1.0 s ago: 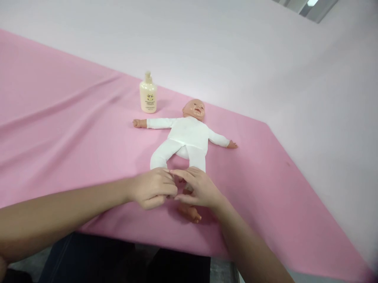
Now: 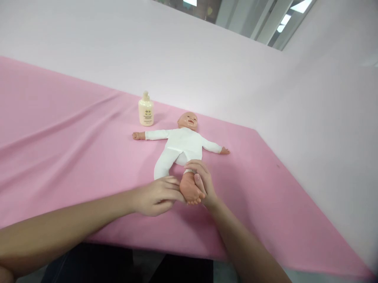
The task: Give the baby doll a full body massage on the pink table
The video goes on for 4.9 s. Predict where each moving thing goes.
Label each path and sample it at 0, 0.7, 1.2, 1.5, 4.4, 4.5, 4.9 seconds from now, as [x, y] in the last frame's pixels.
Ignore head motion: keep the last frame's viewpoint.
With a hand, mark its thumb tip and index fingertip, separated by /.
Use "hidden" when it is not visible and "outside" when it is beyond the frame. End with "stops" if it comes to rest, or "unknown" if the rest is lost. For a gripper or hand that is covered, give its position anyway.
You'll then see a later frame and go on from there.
left hand: [173, 199]/[188, 205] [172, 180]/[174, 191] [170, 174]/[173, 181] [172, 176]/[175, 184] [175, 178]/[176, 183] [174, 178]/[175, 184] [173, 178]/[174, 187]

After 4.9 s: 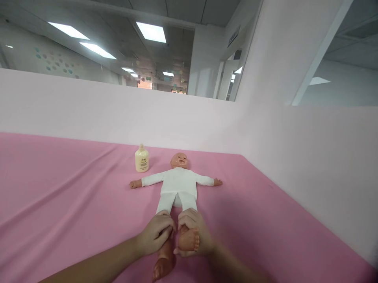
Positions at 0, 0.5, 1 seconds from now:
left hand: [171, 224]/[173, 234] [171, 226]/[172, 236] [173, 241]/[168, 246]
right hand: [170, 250]/[179, 229] [178, 252]/[180, 240] [180, 250]/[179, 249]

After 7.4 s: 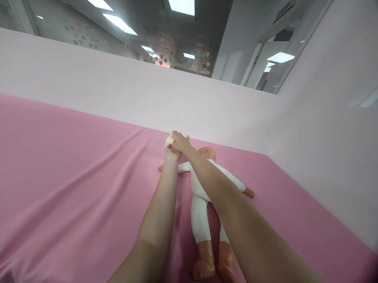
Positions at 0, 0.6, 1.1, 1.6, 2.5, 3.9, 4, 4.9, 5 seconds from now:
left hand: [173, 141]/[177, 133] [183, 128]/[191, 123] unknown
right hand: [175, 143]/[172, 132] [177, 151]/[181, 135] unknown

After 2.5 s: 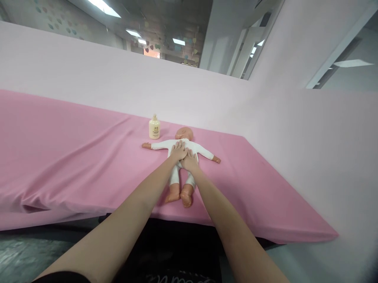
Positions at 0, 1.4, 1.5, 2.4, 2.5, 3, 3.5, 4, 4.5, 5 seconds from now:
left hand: [187, 148]/[184, 142] [183, 155]/[181, 146] [183, 155]/[181, 146] [186, 160]/[186, 147] [185, 160]/[186, 148] [186, 160]/[190, 150] [184, 158]/[191, 156] [184, 150]/[190, 148] [184, 148]/[187, 143] [180, 145]/[183, 141]
right hand: [181, 157]/[185, 148] [185, 150]/[192, 145] [185, 148]/[192, 143] [182, 147]/[183, 140] [182, 147]/[182, 140] [181, 149]/[179, 143] [182, 148]/[178, 145] [185, 147]/[187, 142] [180, 153]/[183, 144] [178, 155]/[173, 154]

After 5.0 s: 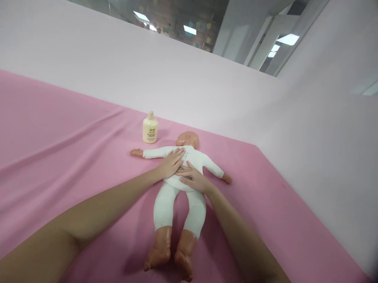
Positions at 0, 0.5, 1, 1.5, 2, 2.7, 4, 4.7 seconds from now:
left hand: [182, 159]/[186, 151] [179, 157]/[178, 148] [180, 161]/[183, 151] [183, 163]/[191, 157] [182, 161]/[188, 154] [181, 159]/[180, 148] [185, 161]/[183, 172] [185, 161]/[190, 157]
right hand: [177, 177]/[170, 173] [189, 166]/[193, 180] [186, 167]/[183, 155] [189, 163]/[195, 154] [173, 176]/[181, 161] [194, 159]/[193, 174] [193, 158]/[184, 169] [184, 171]/[185, 185]

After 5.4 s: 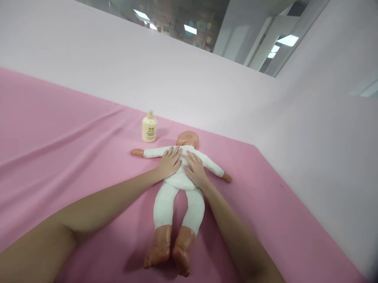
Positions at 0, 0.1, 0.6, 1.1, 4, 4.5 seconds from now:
left hand: [180, 160]/[181, 149] [180, 160]/[183, 151] [172, 153]/[171, 147] [167, 151]/[162, 150] unknown
right hand: [185, 165]/[182, 155] [185, 164]/[182, 153] [199, 159]/[201, 154] [206, 161]/[209, 163] [192, 185]/[190, 192] [189, 181]/[188, 184]

